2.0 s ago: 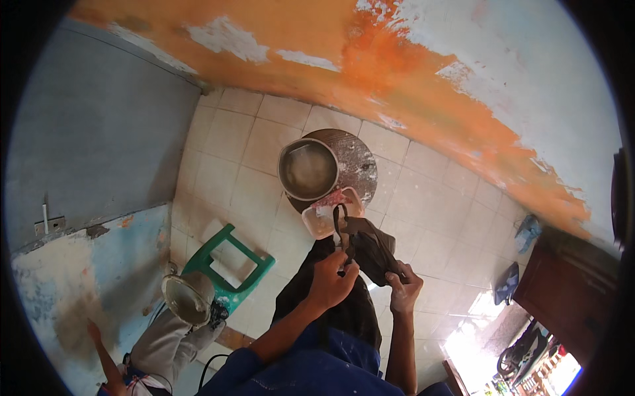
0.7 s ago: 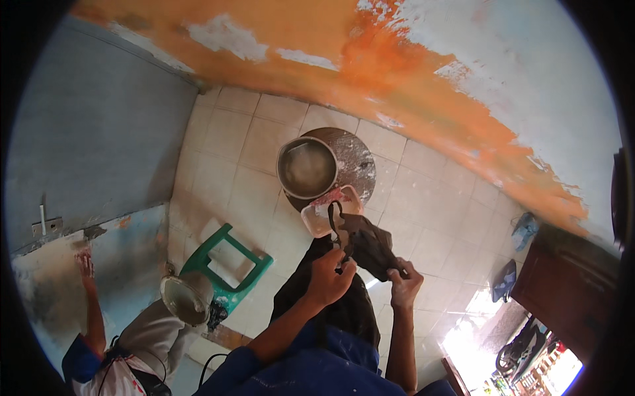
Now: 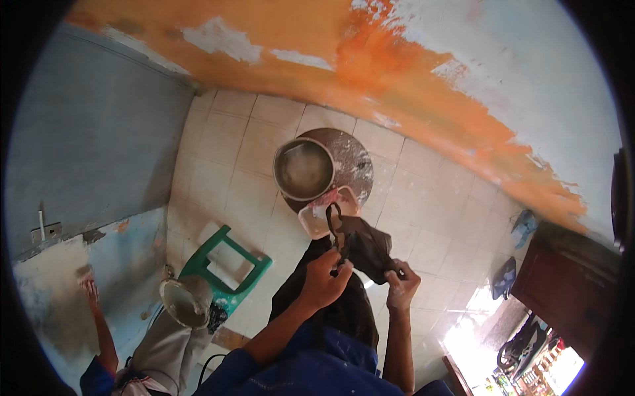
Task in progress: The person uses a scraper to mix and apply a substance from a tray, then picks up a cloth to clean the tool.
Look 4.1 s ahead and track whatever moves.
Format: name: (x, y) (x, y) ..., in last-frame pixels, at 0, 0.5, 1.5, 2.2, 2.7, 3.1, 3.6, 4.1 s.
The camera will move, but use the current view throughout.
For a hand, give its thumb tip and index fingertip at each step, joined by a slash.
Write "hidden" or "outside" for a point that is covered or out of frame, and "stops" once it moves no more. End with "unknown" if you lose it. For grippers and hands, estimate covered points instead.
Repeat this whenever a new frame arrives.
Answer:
black plastic bag: (364, 247) (366, 245) (356, 247) (352, 247) (350, 257) (347, 251) (355, 255) (390, 259)
left hand: (348, 264)/(339, 268) (355, 271)/(345, 274) (367, 289)/(358, 291) (367, 289)/(358, 289) (365, 291)/(355, 292) (365, 291)/(356, 292) (377, 300)/(372, 294) (368, 271)/(367, 258)
right hand: (388, 268)/(391, 259) (396, 266)/(398, 259) (357, 222)/(363, 204) (345, 217)/(343, 204) (352, 245)/(349, 236) (361, 261)/(362, 254) (379, 287)/(374, 275) (403, 282)/(408, 274)

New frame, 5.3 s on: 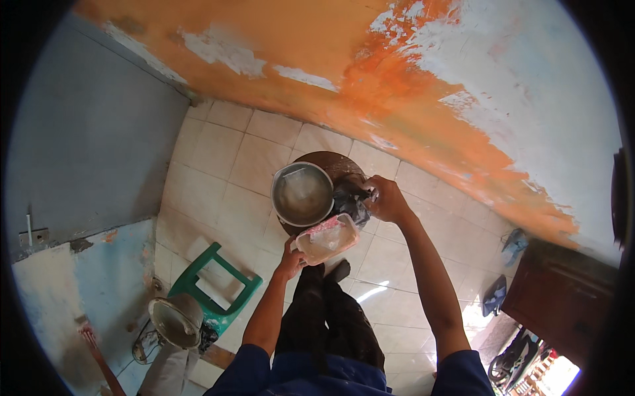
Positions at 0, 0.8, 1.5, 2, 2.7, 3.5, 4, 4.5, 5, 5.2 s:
pink plastic tray: (326, 240) (316, 255) (329, 274) (347, 270) (349, 269) (352, 270) (354, 266) (360, 271) (361, 276) (362, 276)
red flat scraper: (323, 229) (313, 243) (326, 257) (354, 280) (363, 284) (360, 296) (362, 286) (362, 293) (361, 301) (373, 276)
left hand: (306, 254)/(295, 235) (292, 273)/(295, 249) (305, 294)/(307, 257) (308, 295)/(315, 261) (307, 298)/(313, 263) (309, 297)/(316, 265) (309, 295)/(318, 265) (315, 299)/(323, 266) stops
right hand: (367, 202)/(363, 187) (385, 209)/(383, 171) (355, 264)/(347, 252) (386, 297)/(375, 286) (389, 302)/(382, 288) (394, 305)/(383, 298) (392, 297)/(383, 288) (389, 308)/(384, 302) (390, 312)/(383, 301) (397, 299)/(390, 285)

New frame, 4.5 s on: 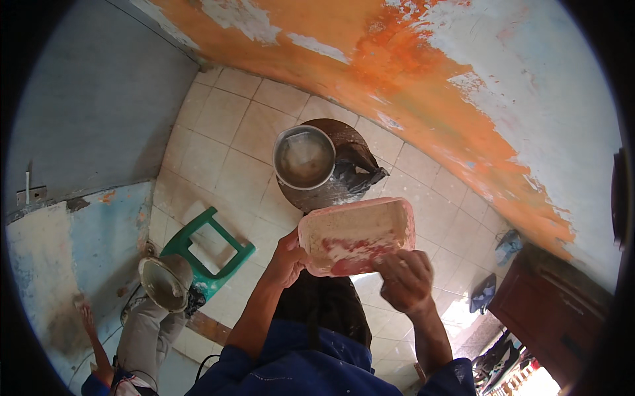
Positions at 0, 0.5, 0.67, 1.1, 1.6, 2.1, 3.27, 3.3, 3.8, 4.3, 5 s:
pink plastic tray: (356, 237) (357, 241) (358, 242) (354, 236) (356, 235) (366, 236) (359, 243) (359, 244) (328, 225) (282, 230) (281, 221)
red flat scraper: (357, 253) (355, 262) (370, 239) (362, 267) (358, 264) (375, 244) (369, 246) (364, 244) (325, 247) (286, 247) (285, 237)
clear plastic cup: (300, 146) (300, 146) (300, 146) (300, 146) (300, 146) (300, 146) (300, 146) (300, 146) (300, 146) (300, 146) (301, 162)
left hand: (308, 259)/(320, 227) (308, 261)/(320, 230) (308, 262)/(320, 230) (304, 257)/(317, 226) (302, 260)/(318, 223) (313, 262)/(326, 226) (310, 264)/(321, 230) (310, 264)/(321, 230) (283, 251)/(296, 224) (250, 257)/(257, 234) (254, 248)/(260, 228)
right hand: (383, 274)/(379, 266) (384, 279)/(378, 265) (391, 266)/(386, 248) (390, 284)/(385, 271) (377, 294)/(368, 275) (395, 271)/(391, 253) (391, 271)/(385, 260) (389, 268)/(382, 256) (359, 269)/(353, 259) (313, 157)/(315, 144) (317, 175)/(310, 160)

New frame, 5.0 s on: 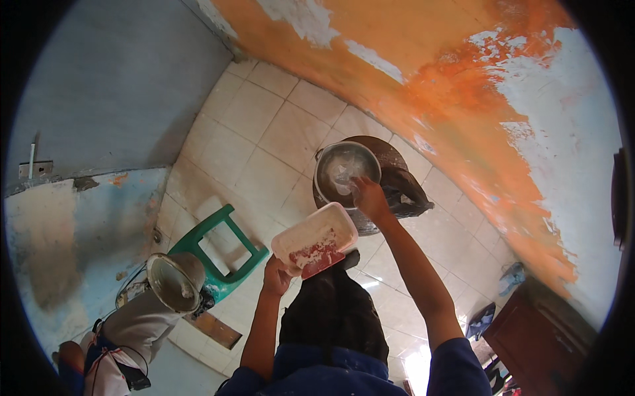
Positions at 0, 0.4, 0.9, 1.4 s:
pink plastic tray: (315, 239) (319, 231) (342, 224) (360, 222)
red flat scraper: (317, 255) (322, 247) (339, 246) (349, 244)
clear plastic cup: (342, 179) (358, 193) (387, 215) (387, 231)
left hand: (284, 264)/(291, 242) (288, 255)/(295, 235) (309, 248)/(317, 227) (323, 247)/(330, 220)
right hand: (356, 194)/(351, 179) (377, 221)/(367, 205) (372, 251)/(371, 242) (378, 269)/(381, 264)

